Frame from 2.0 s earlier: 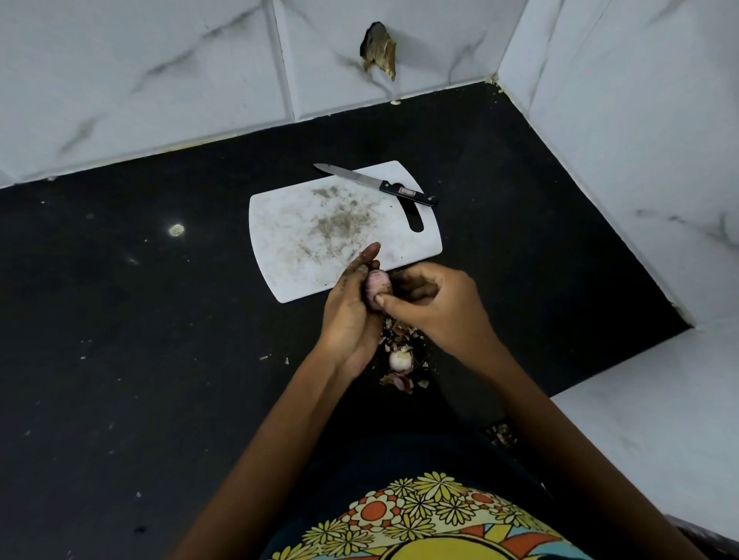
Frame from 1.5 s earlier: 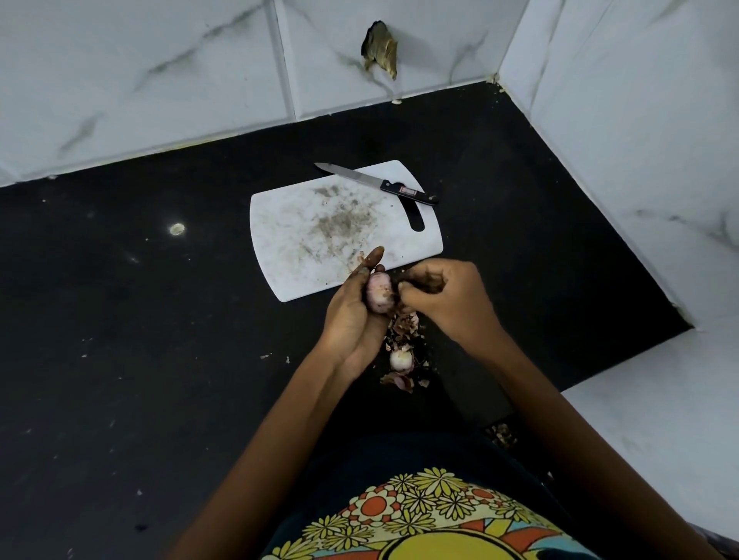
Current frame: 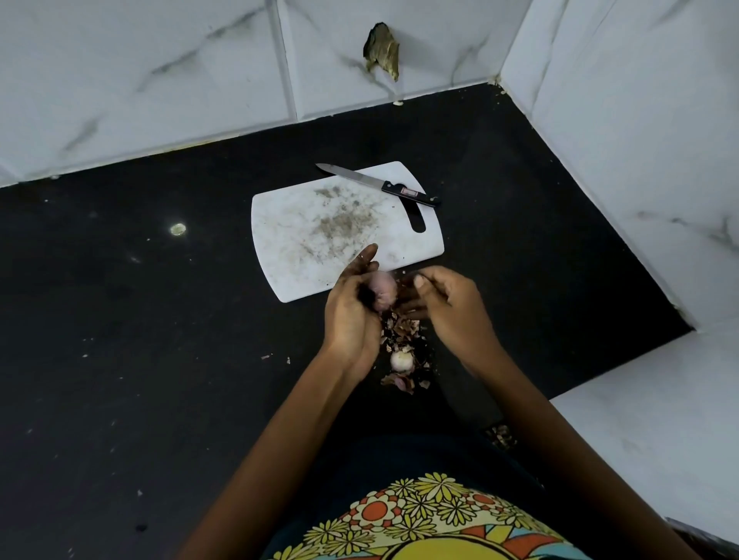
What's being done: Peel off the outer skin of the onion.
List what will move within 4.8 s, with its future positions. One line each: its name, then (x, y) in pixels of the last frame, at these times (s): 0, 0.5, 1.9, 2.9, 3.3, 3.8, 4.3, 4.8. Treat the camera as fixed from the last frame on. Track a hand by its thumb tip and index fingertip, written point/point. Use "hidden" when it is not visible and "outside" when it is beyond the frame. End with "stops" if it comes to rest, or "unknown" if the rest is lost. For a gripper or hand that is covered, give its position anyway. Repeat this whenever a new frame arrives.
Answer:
red onion: (379, 291) (380, 293) (383, 293) (381, 296) (389, 287) (381, 288) (399, 273) (393, 284)
left hand: (367, 279)/(380, 250) (365, 279)/(383, 250) (384, 267)/(405, 271) (360, 262)/(400, 271) (375, 263)/(407, 276) (412, 298)/(408, 266) (373, 263)/(409, 276) (370, 266)/(405, 292)
right hand: (410, 278)/(402, 283) (399, 295)/(398, 295) (393, 319)/(382, 258) (375, 317)/(380, 275) (379, 308)/(390, 266) (387, 314)/(387, 269) (385, 296)/(403, 258) (404, 275)/(409, 284)

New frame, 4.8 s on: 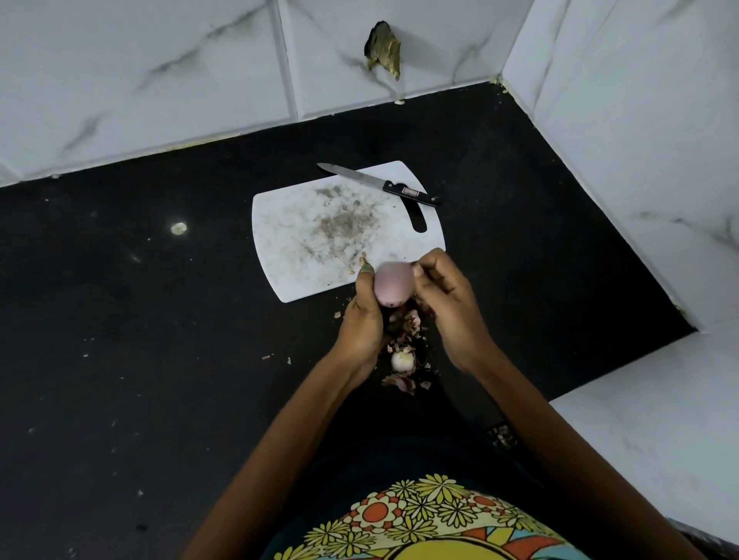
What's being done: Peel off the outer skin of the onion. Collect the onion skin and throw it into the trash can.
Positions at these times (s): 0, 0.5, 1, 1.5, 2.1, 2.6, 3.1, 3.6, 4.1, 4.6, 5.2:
red onion: (394, 284) (384, 287) (392, 296) (390, 291) (403, 287) (402, 284) (391, 286) (376, 224) stops
left hand: (371, 266)/(406, 292) (349, 269)/(379, 290) (359, 273)/(374, 301) (356, 264)/(387, 299) (377, 267)/(387, 296) (375, 280)/(399, 284) (364, 285)/(390, 285) (362, 258)/(361, 271) (388, 276)/(358, 242) (390, 296)/(373, 261) (397, 305)/(387, 272)
right hand: (405, 275)/(410, 285) (402, 275)/(387, 267) (399, 267)/(392, 276) (414, 266)/(396, 279) (425, 270)/(405, 278) (418, 272)/(397, 276) (385, 299)/(390, 270) (362, 241)/(376, 214) (416, 253)/(427, 234) (410, 282)/(422, 252) (478, 307)/(482, 288)

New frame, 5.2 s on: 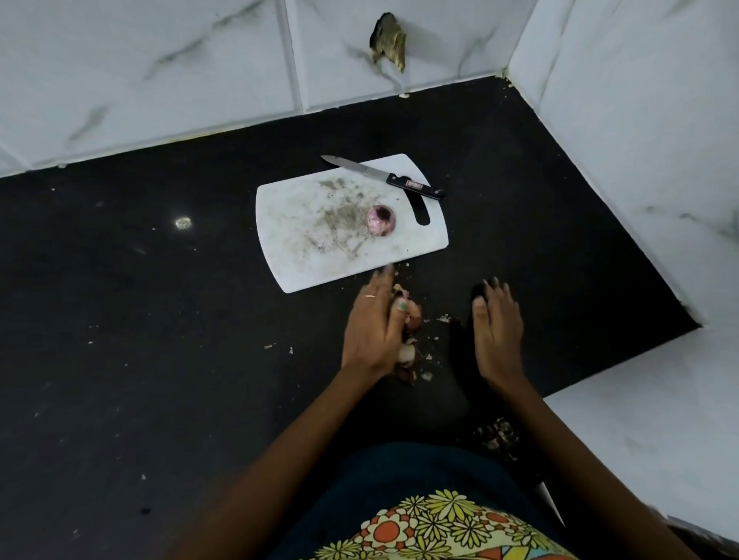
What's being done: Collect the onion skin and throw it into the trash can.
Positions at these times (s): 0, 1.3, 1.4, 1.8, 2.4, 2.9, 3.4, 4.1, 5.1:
pile of onion skins: (408, 335) (390, 307) (390, 307) (413, 300) (561, 440) (522, 454) (497, 432) stops
small onion skin scraps: hidden hidden hidden hidden (386, 304) (386, 304) (386, 304) (386, 304) (413, 332)
left hand: (399, 295)/(389, 264) (370, 280)/(381, 263) (367, 277)/(381, 266) (406, 290)/(431, 279) (593, 403)/(616, 428) (561, 429)/(573, 454) (621, 433)/(613, 440) (474, 309)/(474, 265) (397, 282)/(392, 246)
right hand: (481, 299)/(484, 281) (395, 296)/(393, 302) (400, 290)/(399, 297) (426, 275)/(429, 305) (613, 433)/(592, 430) (579, 449)/(557, 436) (597, 450)/(582, 454) (498, 276)/(502, 248) (424, 295)/(406, 277)

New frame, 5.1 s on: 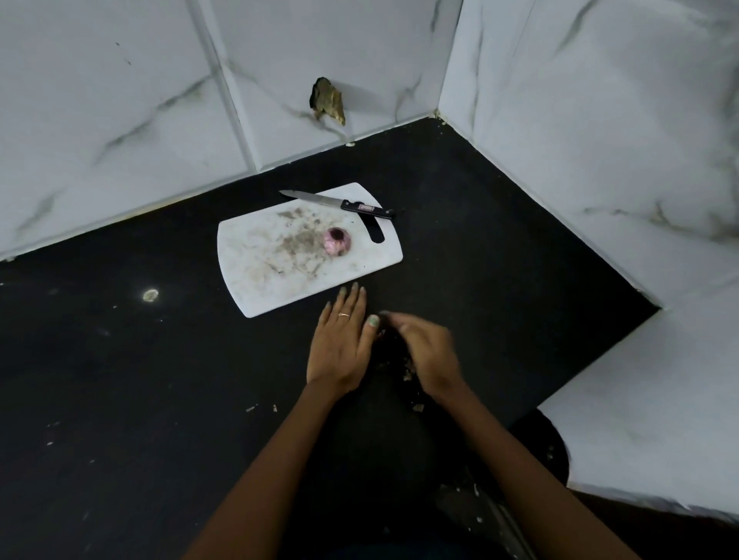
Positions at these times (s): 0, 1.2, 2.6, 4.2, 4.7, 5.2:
small onion skin scraps: (398, 365) (405, 386) (413, 352) (387, 355) (546, 367) (568, 452)
left hand: (372, 317)/(362, 283) (348, 312)/(380, 301) (350, 319)/(392, 314) (387, 338)/(415, 318) (546, 343)/(590, 347) (578, 399)/(567, 418)
right hand: (401, 325)/(381, 311) (413, 373)/(396, 359) (412, 338)/(412, 330) (442, 362)/(437, 364) (589, 368)/(580, 352) (600, 452)/(588, 437)

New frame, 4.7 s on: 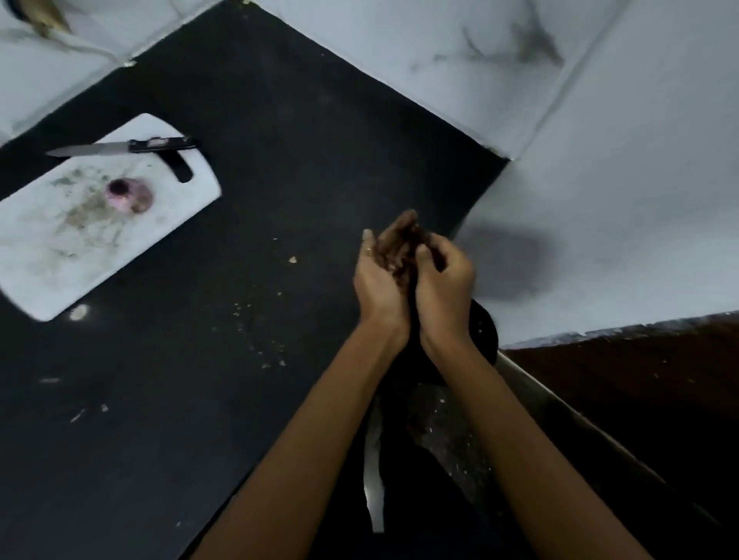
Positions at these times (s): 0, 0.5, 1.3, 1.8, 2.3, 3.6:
red onion: (128, 196) (128, 196) (128, 196) (128, 196) (128, 196) (87, 213)
small onion skin scraps: (400, 261) (483, 321) hidden hidden hidden hidden
black-handled knife: (125, 147) (125, 147) (125, 147) (125, 147) (125, 147) (138, 201)
left hand: (370, 238)/(417, 227) (466, 276)/(469, 295) (501, 261)/(505, 254) (213, 129)/(171, 56) (88, 189)/(42, 169) (91, 213)/(50, 204)
right hand: (421, 250)/(413, 236) (496, 317)/(484, 307) (515, 267)/(513, 239) (232, 111)/(205, 38) (95, 168)/(55, 125) (128, 195)/(143, 197)

